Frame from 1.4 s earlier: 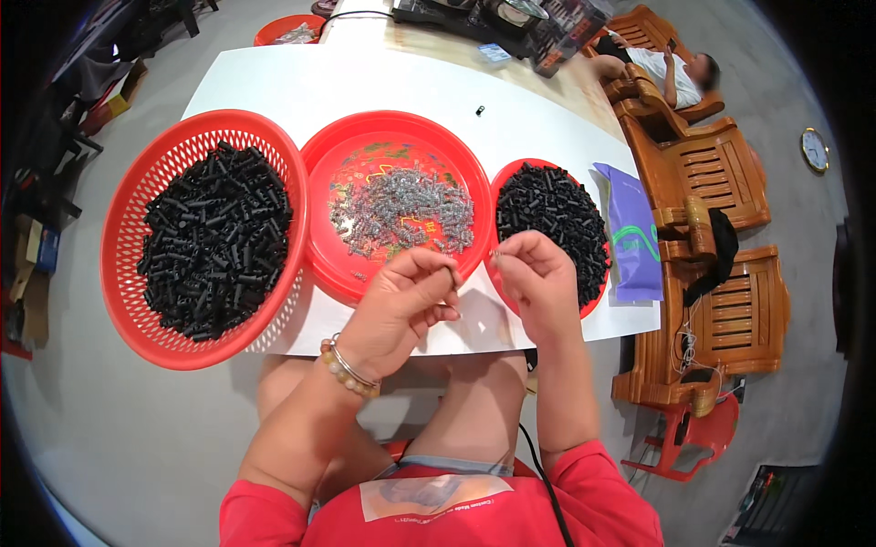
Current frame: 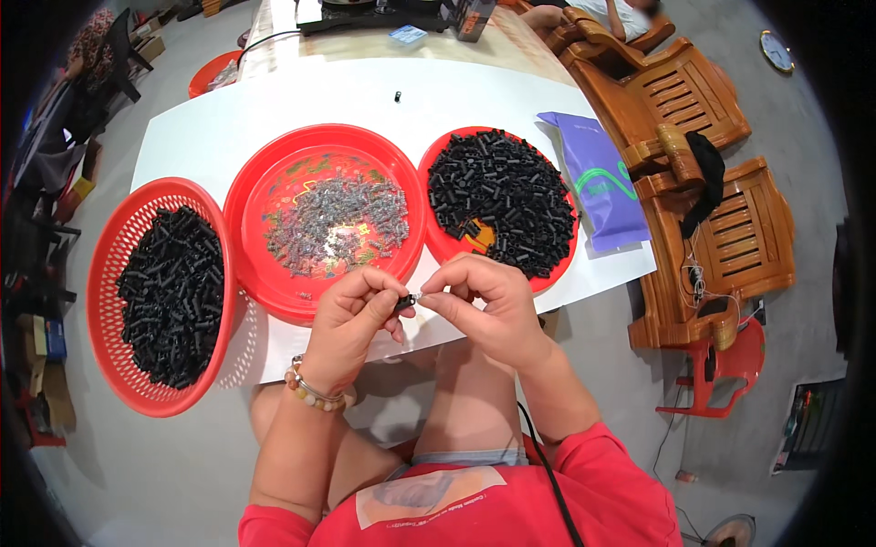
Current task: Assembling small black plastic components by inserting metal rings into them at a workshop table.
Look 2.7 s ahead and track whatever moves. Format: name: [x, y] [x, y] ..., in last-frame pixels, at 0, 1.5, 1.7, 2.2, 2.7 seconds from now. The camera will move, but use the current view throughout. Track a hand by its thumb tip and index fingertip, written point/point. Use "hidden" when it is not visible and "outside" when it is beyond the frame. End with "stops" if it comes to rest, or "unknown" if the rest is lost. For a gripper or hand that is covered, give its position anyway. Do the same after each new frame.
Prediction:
black plastic tube component: [404, 302] [365, 272] [370, 273] [374, 269] [386, 276]
left hand: [389, 291]/[399, 290] [346, 267]/[363, 256] [346, 268]/[363, 253] [356, 267]/[365, 255] [369, 274]/[377, 258]
right hand: [430, 298]/[428, 291] [480, 237]/[477, 226] [466, 237]/[468, 230] [467, 238]/[471, 232] [406, 310]/[411, 299]

